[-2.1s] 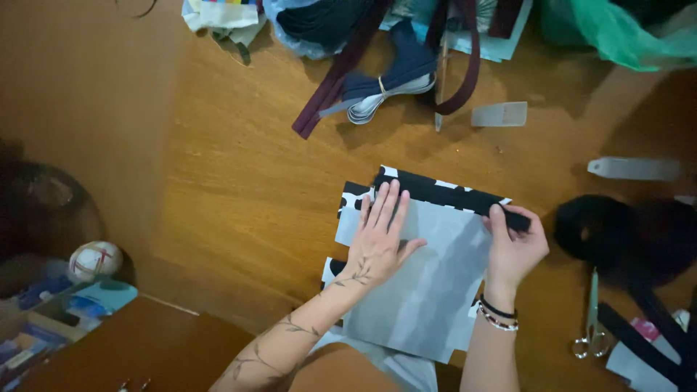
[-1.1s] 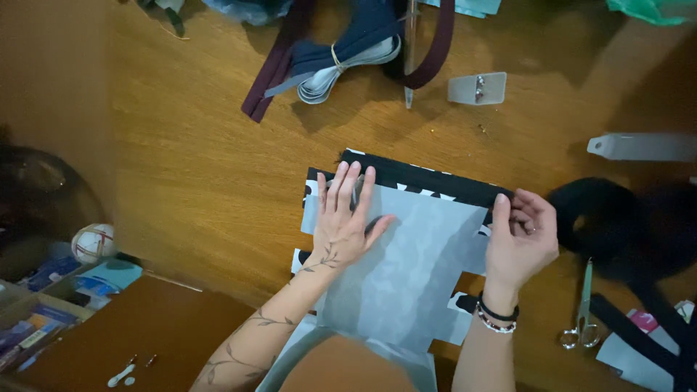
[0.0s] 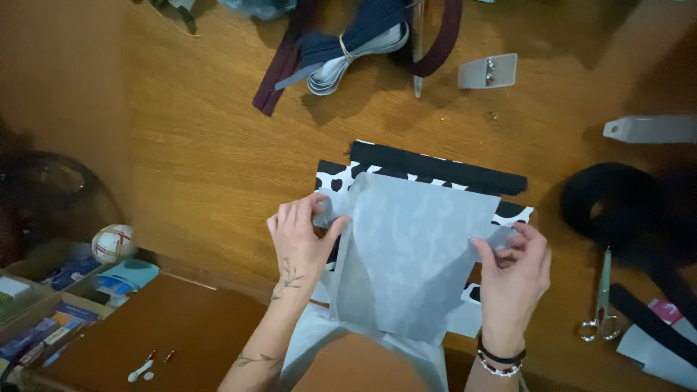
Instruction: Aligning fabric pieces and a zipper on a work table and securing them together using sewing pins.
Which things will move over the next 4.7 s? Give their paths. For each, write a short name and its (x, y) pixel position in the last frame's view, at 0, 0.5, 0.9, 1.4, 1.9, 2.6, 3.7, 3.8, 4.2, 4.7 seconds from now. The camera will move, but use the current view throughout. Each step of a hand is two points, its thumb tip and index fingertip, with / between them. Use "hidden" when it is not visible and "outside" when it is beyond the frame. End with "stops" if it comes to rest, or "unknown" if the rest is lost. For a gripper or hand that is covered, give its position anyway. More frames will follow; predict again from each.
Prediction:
light grey lining fabric piece: (408, 256) (407, 258) (410, 254) (412, 234) (411, 232) (412, 235) (412, 228) (414, 226) (419, 225) (415, 234)
left hand: (348, 218)/(324, 201) (341, 217)/(335, 197) (342, 221)/(319, 208) (336, 190)/(315, 169) (333, 183)/(305, 167) (330, 205)/(329, 193) (365, 306)/(376, 287) (352, 294)/(374, 278) (355, 301)/(370, 276) (342, 301)/(362, 281)
right hand: (474, 241)/(514, 229) (474, 242)/(493, 240) (482, 254)/(515, 243) (496, 227)/(523, 224) (497, 228)/(530, 224) (514, 235)/(525, 231) (406, 299)/(410, 289) (400, 289)/(401, 279) (400, 292)/(402, 278) (444, 323)/(432, 304)

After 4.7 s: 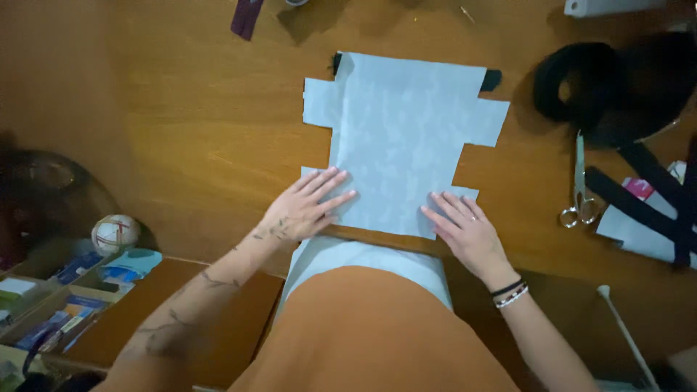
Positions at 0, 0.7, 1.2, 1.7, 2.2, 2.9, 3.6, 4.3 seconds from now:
left hand: (338, 219)/(355, 195) (334, 222)/(354, 196) (333, 223)/(356, 197) (334, 222)/(357, 198) (334, 225)/(356, 198) (396, 142)/(400, 110) (389, 132)/(361, 87) (382, 116)/(362, 84)
right hand: (435, 228)/(422, 210) (424, 239)/(423, 213) (429, 241)/(429, 218) (429, 241)/(430, 217) (429, 241)/(432, 216) (419, 135)/(425, 119) (421, 131)/(422, 107) (413, 114)/(413, 91)

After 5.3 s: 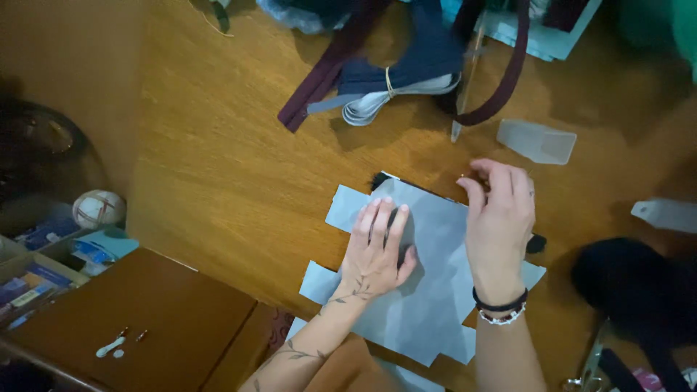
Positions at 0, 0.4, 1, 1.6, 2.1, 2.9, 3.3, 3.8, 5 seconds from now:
light grey lining fabric piece: (423, 270) (423, 265) (423, 257) (422, 258) (418, 256) (416, 257) (417, 261) (415, 264) (410, 264)
yellow-headed sewing pin: (462, 176) (459, 180) (412, 199) (408, 193) (423, 207) (410, 193) (409, 192) (411, 194) (405, 193)
left hand: (413, 246)/(407, 206) (413, 247)/(407, 206) (415, 248)/(407, 215) (414, 245)/(405, 212) (413, 244)/(407, 203) (411, 243)/(403, 202) (412, 240)/(397, 195) stops
right hand: (463, 177)/(475, 168) (463, 172)/(474, 177) (423, 207)/(414, 196) (422, 195)/(412, 188) (430, 201)/(426, 201) (414, 195)/(414, 196) (414, 195)/(413, 195) (415, 197)/(416, 194) (410, 194)/(408, 193)

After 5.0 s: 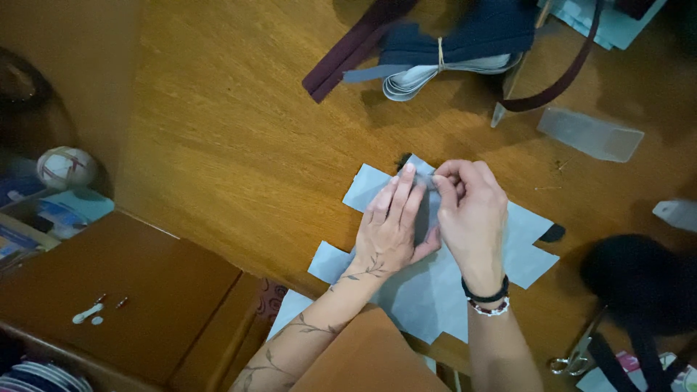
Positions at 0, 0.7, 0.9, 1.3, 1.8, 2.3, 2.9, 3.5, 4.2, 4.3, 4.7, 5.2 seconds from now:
light grey lining fabric piece: (433, 250) (434, 252) (435, 252) (433, 250) (438, 251) (453, 254) (451, 251) (459, 254) (461, 254) (462, 254) (453, 250) (454, 249)
black zipper strip: (552, 233) (552, 233) (552, 233) (552, 233) (552, 233) (552, 233) (552, 233) (551, 233) (501, 194) stops
dark-headed sewing pin: (560, 167) (560, 167) (560, 167) (560, 167) (560, 167) (560, 167) (560, 167) (560, 167) (560, 167) (560, 167) (554, 177) (493, 208)
left hand: (438, 227)/(423, 180) (440, 227)/(422, 198) (439, 228)/(421, 199) (439, 225)/(423, 182) (434, 223)/(413, 174) (465, 238)/(479, 203) (509, 267)/(534, 236) (502, 265)/(531, 237) (503, 262)/(536, 239) (501, 263)/(536, 240) (475, 251)/(489, 217) (469, 248)/(484, 218)
right hand: (439, 178)/(438, 178) (435, 177)/(434, 177) (433, 175)/(433, 175) (428, 172)/(452, 176) (435, 183)/(441, 193) (506, 224)/(507, 222) (571, 234)/(599, 227) (563, 232)/(570, 231) (589, 208)/(605, 203) (585, 192)/(606, 187) (566, 172)/(574, 174) (505, 213)/(498, 212)

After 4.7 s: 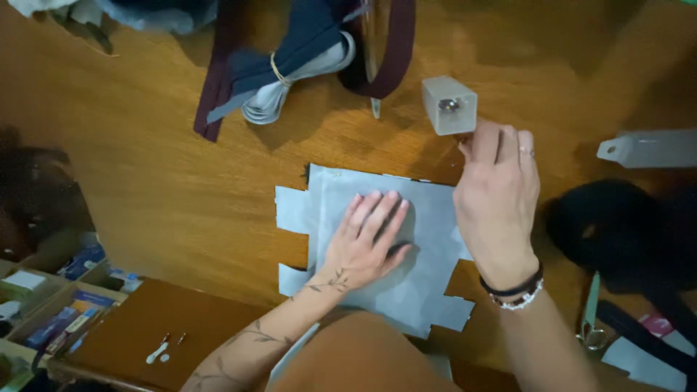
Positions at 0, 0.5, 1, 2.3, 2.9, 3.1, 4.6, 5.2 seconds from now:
light grey lining fabric piece: (381, 248) (376, 248) (376, 247) (378, 245) (375, 246) (375, 245) (396, 267) (392, 275)
black zipper strip: (419, 181) (419, 181) (419, 181) (419, 181) (419, 181) (419, 181) (490, 199) (490, 203)
dark-headed sewing pin: (462, 146) (400, 198) (397, 202) (415, 192) (401, 187) (403, 186) (402, 194) (400, 197)
left hand: (410, 242)/(408, 206) (407, 240)/(406, 207) (403, 243)/(400, 208) (406, 252)/(403, 200) (404, 251)/(401, 199) (403, 248)/(392, 193) (369, 193)/(363, 188) (373, 206)/(373, 201)
right hand: (469, 138)/(476, 138) (409, 202)/(403, 201) (405, 208)/(396, 205) (429, 199)/(412, 190) (408, 189)/(401, 187) (411, 190)/(402, 186) (408, 207)/(406, 201) (408, 208)/(406, 205)

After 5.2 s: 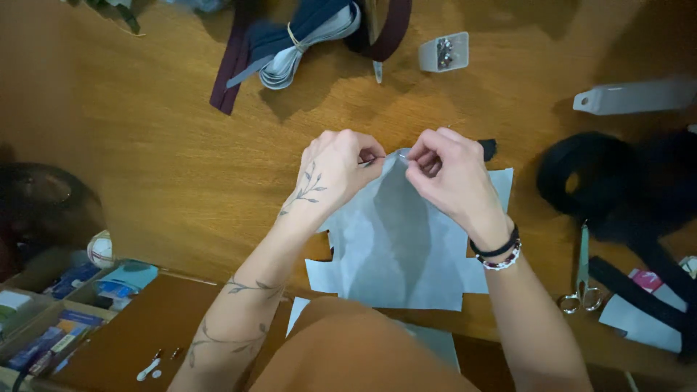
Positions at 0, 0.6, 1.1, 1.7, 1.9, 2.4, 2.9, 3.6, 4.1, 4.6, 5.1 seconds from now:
black zipper strip: (487, 148) (487, 147) (482, 150) (477, 153) (478, 153) (439, 147) (439, 147) (478, 152) (481, 148) (484, 147) (448, 142)
white-headed sewing pin: (448, 132) (448, 132) (448, 132) (448, 132) (448, 132) (448, 132) (448, 132) (448, 132) (453, 138) (459, 144) (463, 150)
left hand: (380, 164)/(380, 162) (381, 157)/(395, 158) (383, 160)/(387, 167) (384, 161)/(387, 165) (385, 160)/(387, 167) (373, 152)/(376, 149) (430, 219)/(438, 176) (455, 209)/(458, 164) (454, 210)/(463, 167) (455, 208)/(462, 160) (456, 209)/(459, 156)
right hand: (412, 165)/(411, 162) (409, 162)/(408, 162) (405, 167)/(419, 159) (409, 165)/(411, 166) (402, 166)/(405, 168) (461, 143)/(467, 142) (475, 131)/(481, 125) (484, 149)/(487, 153) (490, 146)/(491, 149) (497, 145)/(495, 145) (473, 150)/(473, 149)

